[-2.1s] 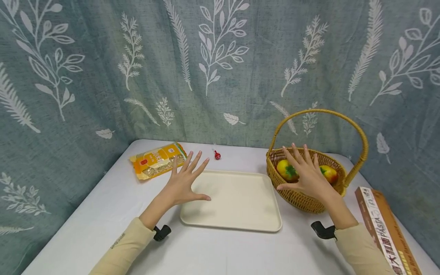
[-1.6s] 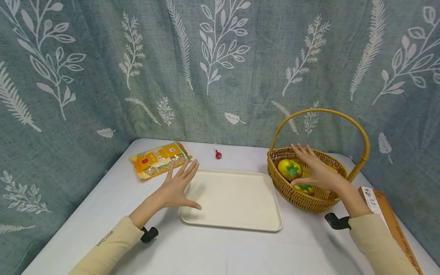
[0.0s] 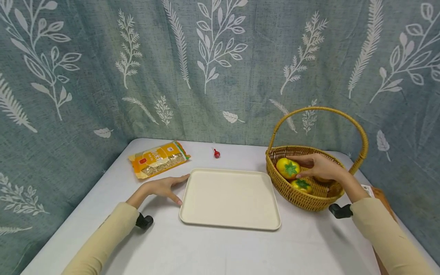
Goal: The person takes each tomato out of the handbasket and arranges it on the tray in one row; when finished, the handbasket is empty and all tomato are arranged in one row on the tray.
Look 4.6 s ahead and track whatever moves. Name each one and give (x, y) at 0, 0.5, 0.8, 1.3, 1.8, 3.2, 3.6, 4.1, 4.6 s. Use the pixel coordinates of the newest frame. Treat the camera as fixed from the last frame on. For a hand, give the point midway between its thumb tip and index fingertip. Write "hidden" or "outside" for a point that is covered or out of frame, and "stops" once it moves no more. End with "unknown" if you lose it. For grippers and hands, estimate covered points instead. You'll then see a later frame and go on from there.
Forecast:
yellow-red tomato: (288, 168) (288, 168) (289, 168) (292, 166) (293, 158) (251, 162) (237, 165) (222, 169) (209, 173)
right hand: (294, 166) (294, 165) (294, 165) (298, 162) (299, 155) (261, 160) (246, 162) (231, 165) (218, 170)

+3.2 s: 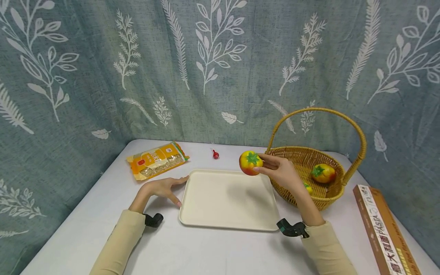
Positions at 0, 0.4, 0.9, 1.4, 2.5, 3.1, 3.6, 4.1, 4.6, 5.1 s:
yellow-red tomato: (251, 163) (236, 166) (221, 170) (209, 174) (196, 188) stops
right hand: (260, 160) (245, 163) (230, 166) (217, 171) (204, 182) (206, 182) (208, 183) (211, 181) (218, 177) (228, 176)

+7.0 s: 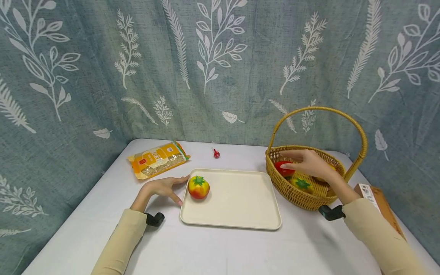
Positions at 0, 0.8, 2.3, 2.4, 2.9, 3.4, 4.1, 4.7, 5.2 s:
yellow-red tomato: (285, 169) (285, 169) (285, 169) (285, 168) (286, 161) (285, 155) (291, 153) (285, 155) (276, 156)
right hand: (284, 159) (288, 154) (284, 164) (284, 163) (287, 157) (289, 150) (297, 149) (292, 151) (284, 153)

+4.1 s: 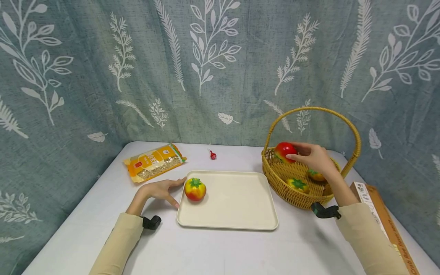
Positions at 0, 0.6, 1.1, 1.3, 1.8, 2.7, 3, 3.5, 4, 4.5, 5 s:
yellow-red tomato: (286, 153) (279, 155) (271, 156) (263, 158) (247, 164) (229, 181) (225, 186) (219, 192) (217, 194) (220, 192) (222, 190)
right hand: (292, 149) (287, 151) (279, 153) (271, 155) (256, 162) (237, 177) (232, 182) (227, 187) (224, 188) (229, 183) (230, 181)

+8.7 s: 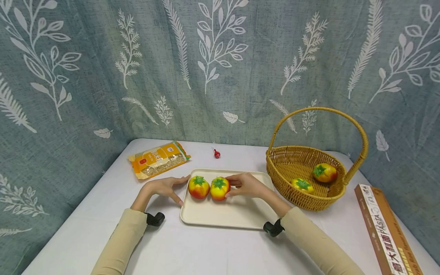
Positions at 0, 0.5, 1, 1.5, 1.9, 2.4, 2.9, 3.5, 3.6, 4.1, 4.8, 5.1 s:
right hand: (230, 185) (231, 185) (232, 184) (241, 176) (258, 172) (275, 172) (290, 175) (299, 180) (300, 182) (300, 183) (302, 179) (302, 177)

